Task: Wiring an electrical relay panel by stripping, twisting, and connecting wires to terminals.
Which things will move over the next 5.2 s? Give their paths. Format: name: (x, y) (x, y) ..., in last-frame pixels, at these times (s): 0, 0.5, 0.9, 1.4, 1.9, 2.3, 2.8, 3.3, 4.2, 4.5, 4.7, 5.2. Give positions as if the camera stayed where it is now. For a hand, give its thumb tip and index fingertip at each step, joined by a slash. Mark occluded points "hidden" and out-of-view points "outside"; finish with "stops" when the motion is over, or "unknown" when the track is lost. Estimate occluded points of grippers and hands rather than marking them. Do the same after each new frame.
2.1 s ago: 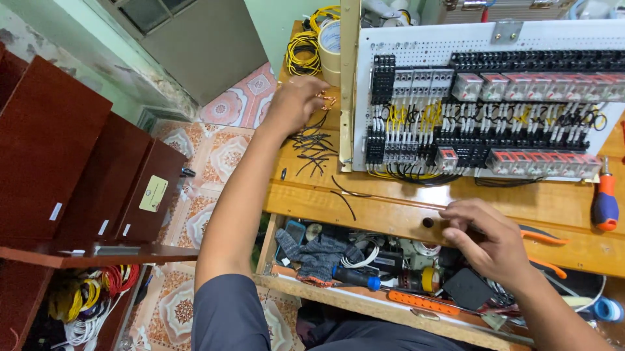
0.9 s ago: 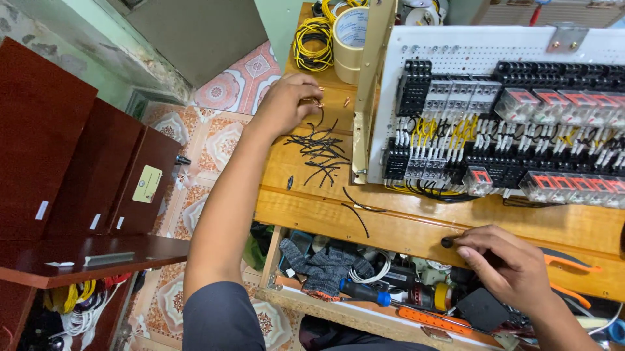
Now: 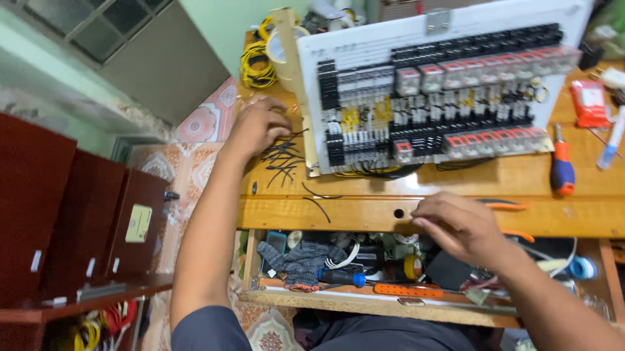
clear plastic terminal cover: (366, 83) (366, 83) (366, 83) (368, 83) (369, 84) (370, 84) (371, 93) (347, 110) (370, 75) stops
left hand: (290, 131)/(290, 126) (301, 128)/(302, 124) (362, 109)/(362, 90) (396, 100)/(381, 71) (398, 105)/(379, 66) (363, 92)/(371, 72) (374, 93)/(376, 79) (356, 108)/(345, 102) (374, 79)/(368, 80) (361, 73)/(362, 74) (363, 82)/(360, 82) (373, 76)/(364, 66)
right hand: (414, 220)/(411, 218) (560, 180)/(579, 172) (537, 185)/(562, 163) stops

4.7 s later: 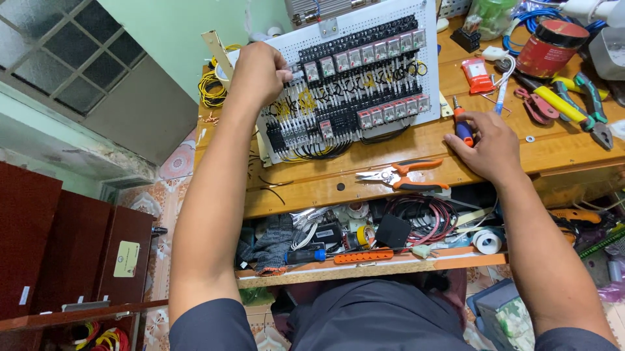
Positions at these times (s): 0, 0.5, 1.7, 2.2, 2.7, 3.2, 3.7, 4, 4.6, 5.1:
orange and blue stubby screwdriver: (463, 127) (463, 127) (463, 127) (463, 127) (463, 127) (463, 127) (463, 127) (463, 127) (478, 125) (440, 143)
left hand: (289, 77)/(286, 77) (297, 73)/(288, 66) (290, 77)/(294, 74) (292, 69)/(287, 52) (292, 90)/(288, 57) (297, 91)/(287, 61) (294, 88)/(288, 70) (292, 81)/(289, 63) (288, 92)/(285, 76) (318, 138)/(307, 118)
right hand: (448, 138)/(459, 119) (448, 138)/(460, 120) (449, 138)/(460, 120) (448, 140)/(460, 121) (450, 139)/(461, 121) (450, 140)/(461, 121) (450, 140)/(462, 121) (450, 139)/(462, 121) (475, 128)/(478, 116) (433, 142)/(437, 133)

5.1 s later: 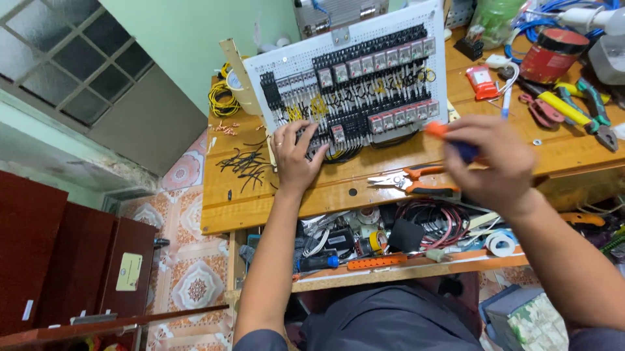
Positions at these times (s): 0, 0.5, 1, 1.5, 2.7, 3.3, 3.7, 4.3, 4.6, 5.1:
orange and blue stubby screwdriver: (454, 142) (395, 121) (477, 78) (473, 58) (504, 34) (562, 121) (555, 121) (533, 125) stops
long blue and black screwdriver: (331, 261) (331, 261) (331, 261) (331, 261) (331, 261) (331, 261) (331, 261) (331, 261) (348, 242) (383, 202)
left hand: (327, 143)/(317, 125) (328, 141)/(317, 125) (328, 140)/(319, 125) (331, 141)/(319, 126) (328, 137)/(318, 124) (413, 127)/(416, 93) (420, 114)/(413, 101) (357, 212)/(356, 202) (345, 270)/(349, 257) (361, 229)/(360, 227)
right hand: (445, 143)/(449, 134) (390, 125)/(384, 122) (467, 77)/(465, 72) (461, 62)/(458, 56) (487, 39)/(491, 37) (538, 138)/(535, 134) (529, 142)/(532, 127) (419, 255)/(409, 246) (389, 251)/(382, 244) (421, 193)/(402, 182)

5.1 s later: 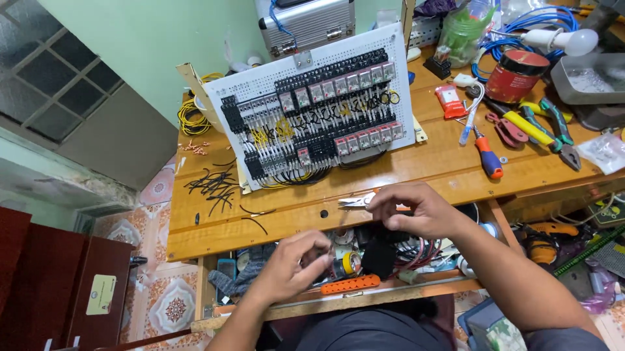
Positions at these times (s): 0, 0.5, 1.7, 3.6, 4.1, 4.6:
long blue and black screwdriver: (357, 226) (398, 176) (475, 112) (458, 86) (456, 87) (457, 94)
left hand: (330, 258)/(330, 255) (384, 167)/(383, 165) (376, 112)/(387, 108) (396, 104)/(388, 107) (382, 99)/(378, 94) (382, 99)/(379, 93)
right hand: (388, 223)/(370, 210) (420, 200)/(414, 172) (486, 125)/(495, 110) (478, 94)/(480, 51) (453, 100)/(482, 47) (461, 102)/(473, 61)

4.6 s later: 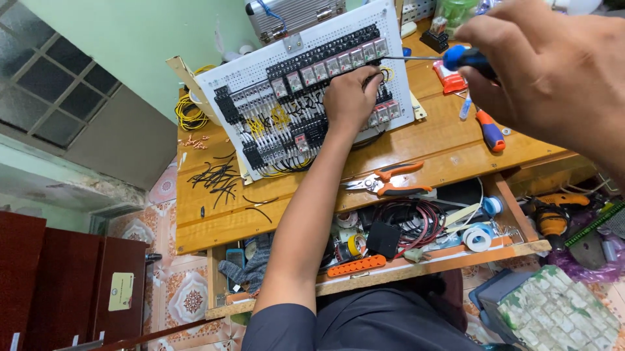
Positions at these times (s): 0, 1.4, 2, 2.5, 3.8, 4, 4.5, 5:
long blue and black screwdriver: (455, 59) (460, 96) (453, 112) (461, 122) (453, 137) (441, 133) stops
short black jumper wire: (375, 75) (378, 77) (378, 79) (381, 78) hidden hidden (324, 224) (321, 223)
left hand: (380, 75)/(376, 68) (382, 74)/(380, 68) (383, 74)/(381, 68) (385, 74)/(383, 68) (299, 193)/(305, 184) (293, 231)/(300, 221) (320, 229)/(321, 218) (315, 219)/(313, 219)
right hand: (459, 66)/(470, 20) (472, 98)/(477, 84) (471, 128)/(466, 117) (473, 145)/(465, 121) (448, 164)/(448, 153) (439, 162)/(439, 150) (328, 234)/(319, 221) (335, 227)/(334, 225)

